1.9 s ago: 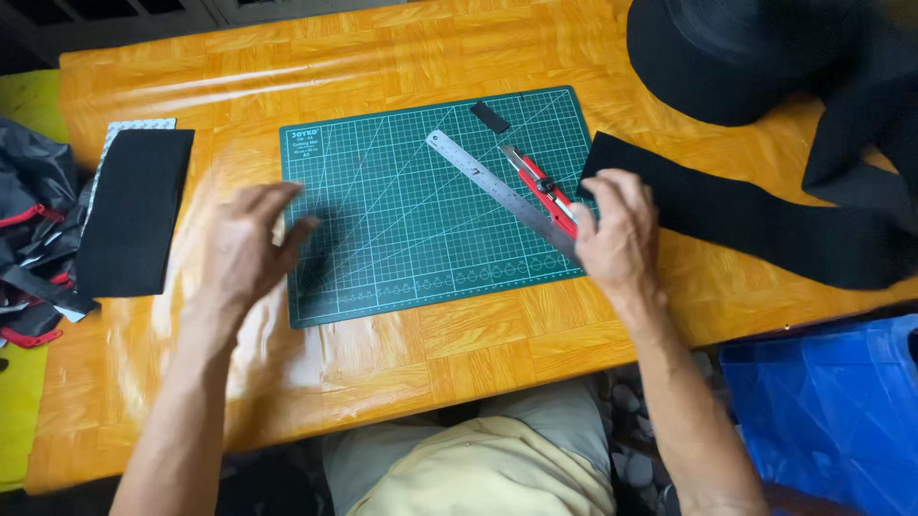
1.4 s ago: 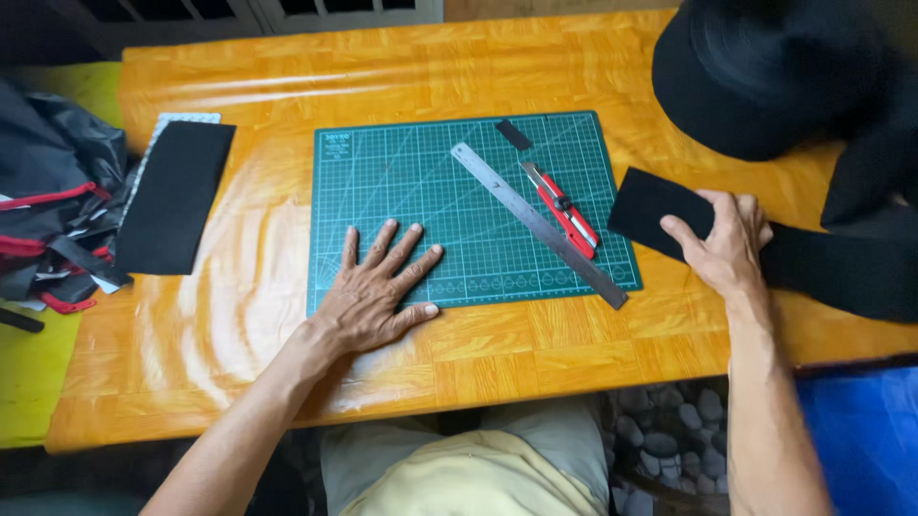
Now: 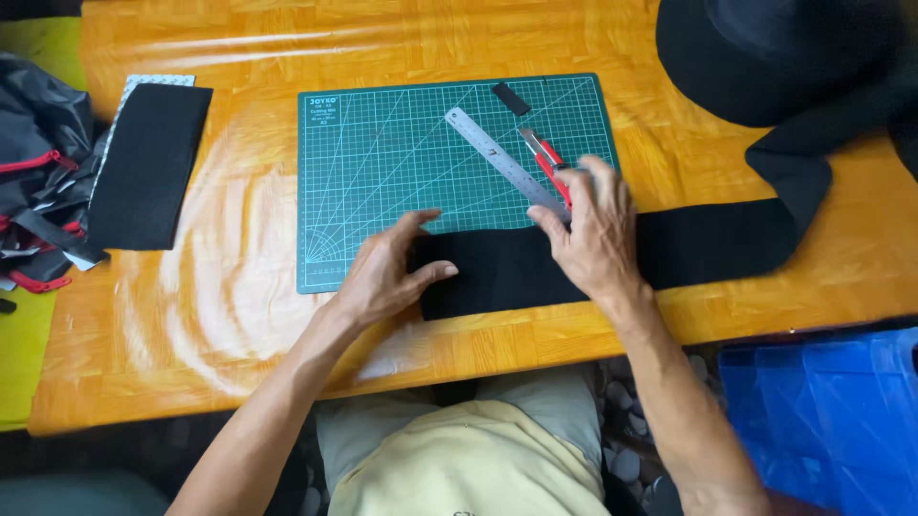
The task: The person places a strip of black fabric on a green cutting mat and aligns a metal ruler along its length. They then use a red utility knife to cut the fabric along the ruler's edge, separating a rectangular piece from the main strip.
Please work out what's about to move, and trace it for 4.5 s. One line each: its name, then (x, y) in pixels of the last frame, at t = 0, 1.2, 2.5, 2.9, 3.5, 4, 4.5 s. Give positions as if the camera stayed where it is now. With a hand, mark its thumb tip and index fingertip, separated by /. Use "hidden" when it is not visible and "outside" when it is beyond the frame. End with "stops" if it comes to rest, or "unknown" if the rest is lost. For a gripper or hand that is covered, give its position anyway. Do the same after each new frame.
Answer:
long black fabric strip: (638, 252) (627, 232) (577, 214) (579, 202) (581, 186) (572, 193) (588, 199)
red utility knife: (555, 169) (555, 169) (584, 148) (583, 135) (639, 133) stops
metal ruler: (522, 179) (522, 179) (522, 179) (522, 179) (575, 76) (567, 107) (565, 118)
left hand: (454, 272)/(441, 211) (437, 245)/(382, 184) (405, 224)/(383, 182) (405, 224)/(384, 184) (407, 222)/(379, 182) (401, 227)/(347, 171) (403, 228)/(353, 174)
right hand: (531, 206)/(559, 175) (545, 189)/(597, 138) (582, 170)/(599, 134) (590, 155)/(588, 122) (581, 158)/(589, 130) (579, 152)/(575, 130) (569, 149)/(574, 136)

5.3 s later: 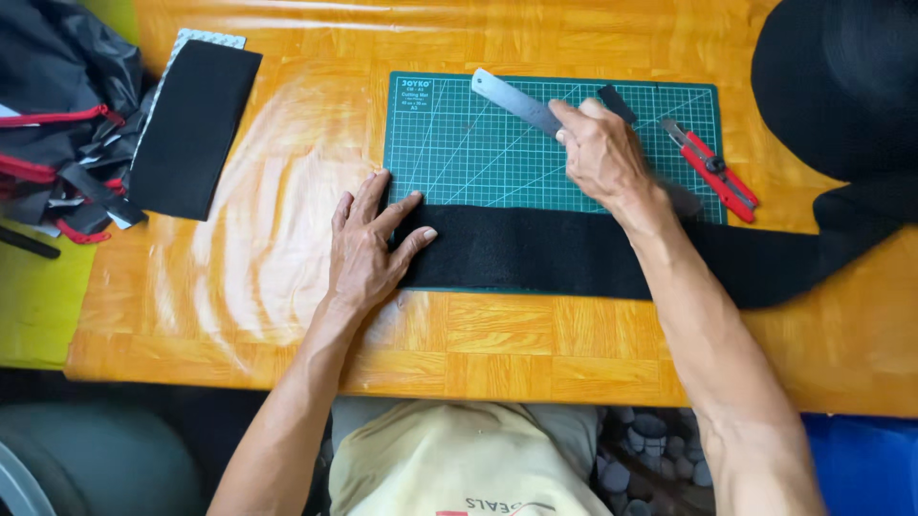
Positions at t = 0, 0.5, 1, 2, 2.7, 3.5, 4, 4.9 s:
long black fabric strip: (617, 257) (584, 260) (589, 250) (568, 252) (561, 254) (558, 253) (560, 252) (586, 249)
left hand: (434, 231)/(419, 195) (429, 234)/(371, 170) (419, 256)/(422, 228) (393, 261)/(395, 218) (383, 261)/(390, 220) stops
right hand: (566, 133)/(545, 108) (509, 261)/(541, 207) (510, 253)/(537, 193) (502, 258)/(522, 203) (512, 261)/(545, 209) (513, 264)/(545, 211) (511, 264)/(545, 211) (476, 268)/(518, 199)

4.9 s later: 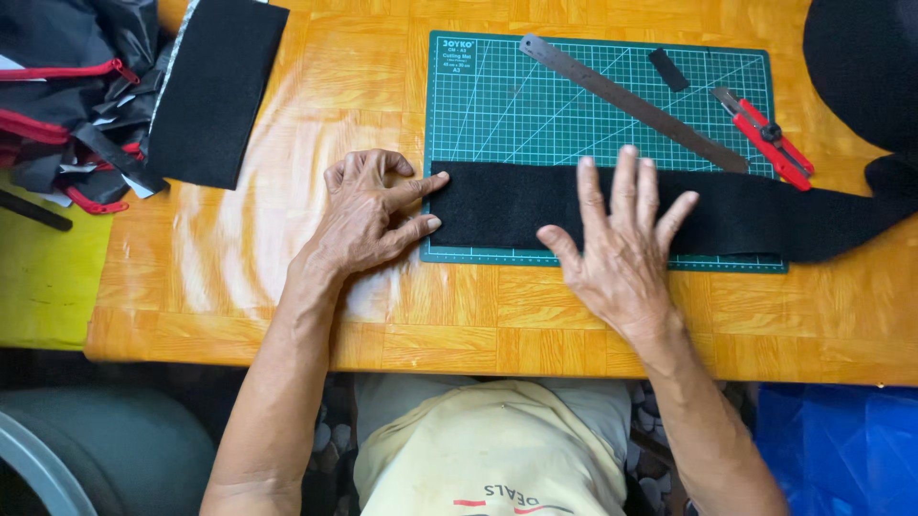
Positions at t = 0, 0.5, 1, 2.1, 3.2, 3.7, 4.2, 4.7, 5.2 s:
long black fabric strip: (660, 212) (674, 212) (676, 212) (685, 216) (682, 215) (676, 214) (676, 212) (676, 216) (654, 226)
right hand: (542, 232)/(585, 159) (460, 236)/(502, 164) (576, 227)/(610, 166) (644, 233)/(638, 182) (636, 281)/(640, 193) (669, 275)/(642, 262) (753, 432)/(716, 408) (744, 348)/(746, 320) (590, 227)/(598, 167)

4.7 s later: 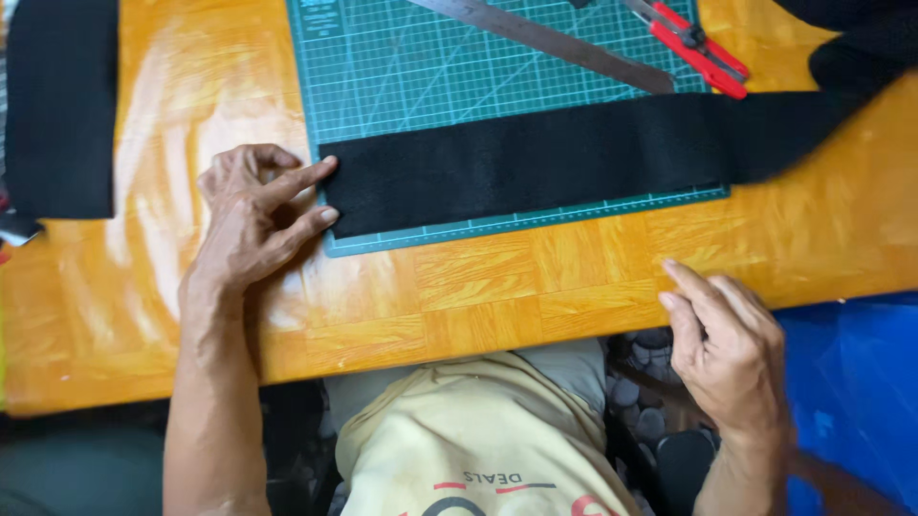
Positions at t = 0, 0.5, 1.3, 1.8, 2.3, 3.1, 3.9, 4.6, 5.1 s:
long black fabric strip: (588, 155) (569, 166) (565, 158) (582, 156) (582, 154) (564, 159) (571, 157) (575, 156) (583, 153)
right hand: (669, 291)/(669, 260) (494, 185)/(493, 115) (495, 184)/(501, 108) (360, 220)/(375, 132) (493, 184)/(507, 109) (508, 185)/(520, 111) (521, 180)/(537, 116) (545, 190)/(557, 124) (542, 185)/(561, 124)

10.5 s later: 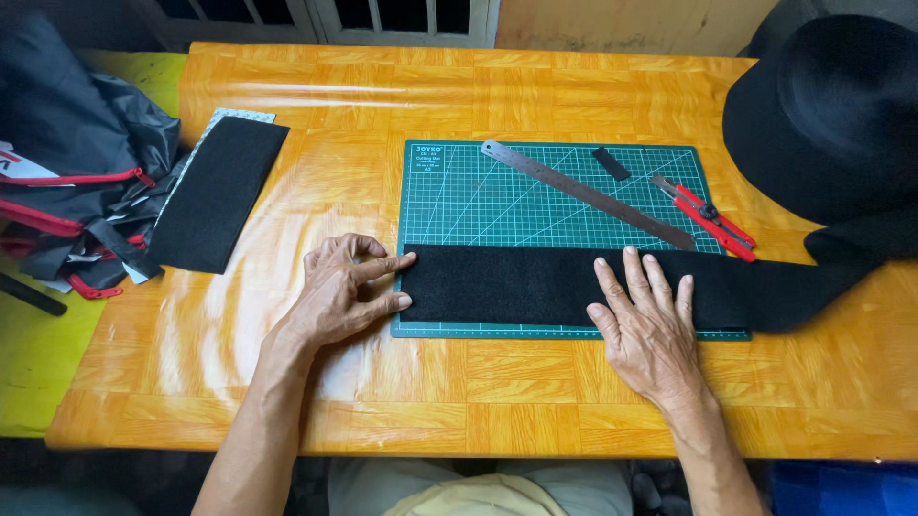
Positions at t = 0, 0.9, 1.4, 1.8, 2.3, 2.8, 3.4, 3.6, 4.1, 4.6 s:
left hand: (408, 302)/(412, 257) (407, 301)/(411, 258) (409, 302)/(413, 258) (408, 302)/(413, 257) (574, 296)/(583, 283) (586, 294)/(595, 284) (585, 295)/(593, 281) stops
right hand: (591, 307)/(595, 263) (591, 307)/(595, 263) (597, 307)/(604, 261) (591, 311)/(604, 262) (587, 312)/(604, 262) (587, 310)/(603, 260) (605, 298)/(616, 254) (633, 241)/(641, 218) (695, 223)/(701, 202) (715, 203)/(698, 192)

